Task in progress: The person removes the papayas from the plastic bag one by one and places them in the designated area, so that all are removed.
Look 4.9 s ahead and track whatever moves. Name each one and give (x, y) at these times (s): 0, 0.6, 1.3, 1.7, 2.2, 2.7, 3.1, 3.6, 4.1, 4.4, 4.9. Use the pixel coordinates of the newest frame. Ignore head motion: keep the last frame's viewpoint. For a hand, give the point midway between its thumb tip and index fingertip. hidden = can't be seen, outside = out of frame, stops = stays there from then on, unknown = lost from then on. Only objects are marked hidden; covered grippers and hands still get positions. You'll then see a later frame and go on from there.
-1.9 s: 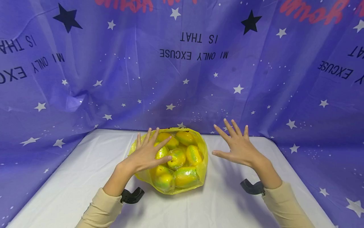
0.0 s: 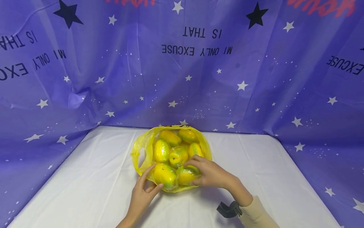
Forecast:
plastic-wrapped yellow-green papaya: (188, 175) (189, 174) (189, 169) (190, 166) (190, 161) (199, 153) (205, 152) (214, 147) (221, 145) (223, 145) (225, 147)
right hand: (186, 176) (187, 174) (188, 170) (188, 167) (189, 162) (197, 154) (203, 152) (213, 147) (220, 144) (222, 143) (226, 145)

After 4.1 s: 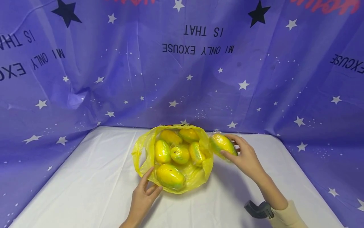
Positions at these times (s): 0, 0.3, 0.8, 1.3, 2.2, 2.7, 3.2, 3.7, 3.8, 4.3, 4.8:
plastic-wrapped yellow-green papaya: (224, 146) (225, 146) (227, 148) (227, 150) (226, 153) stops
right hand: (222, 144) (224, 143) (227, 145) (227, 146) (226, 148) (227, 149) (225, 146) (219, 145) (218, 145) (209, 148) (193, 154)

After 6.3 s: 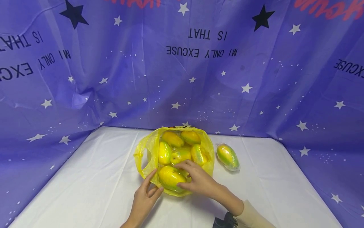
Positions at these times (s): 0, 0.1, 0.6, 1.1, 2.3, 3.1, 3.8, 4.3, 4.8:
plastic-wrapped yellow-green papaya: (172, 179) (172, 178) (172, 177) (172, 176) (176, 173) (184, 166) (198, 158) (206, 156) (212, 153)
right hand: (174, 177) (173, 177) (172, 178) (173, 176) (178, 173) (188, 167) (202, 159) (210, 157) (217, 154)

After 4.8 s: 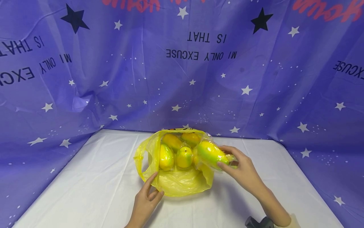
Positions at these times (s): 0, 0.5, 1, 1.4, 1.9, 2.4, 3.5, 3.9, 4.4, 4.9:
plastic-wrapped yellow-green papaya: (213, 155) (221, 152) (227, 148) (232, 146) (237, 145) (241, 146) (245, 153) (244, 154) stops
right hand: (218, 156) (226, 154) (233, 149) (238, 147) (243, 146) (248, 146) (251, 153) (250, 154) (250, 156) (249, 158)

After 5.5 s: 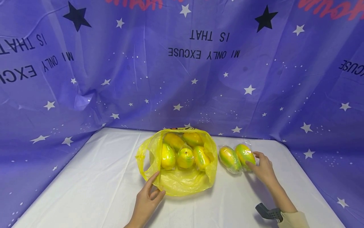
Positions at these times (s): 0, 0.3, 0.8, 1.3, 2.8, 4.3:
right hand: (251, 159) (250, 157) (243, 153) (223, 149) (186, 156) (180, 161)

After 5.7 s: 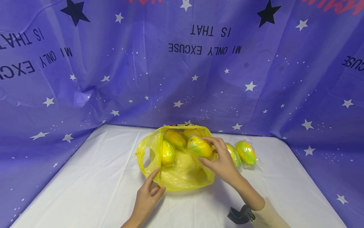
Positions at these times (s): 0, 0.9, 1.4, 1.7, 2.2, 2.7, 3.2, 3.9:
plastic-wrapped yellow-green papaya: (200, 148) (217, 146) (226, 147) (232, 147) (243, 147) (253, 147) (265, 147) (267, 151)
right hand: (200, 149) (216, 148) (225, 148) (232, 148) (244, 147) (254, 146) (267, 146) (269, 150)

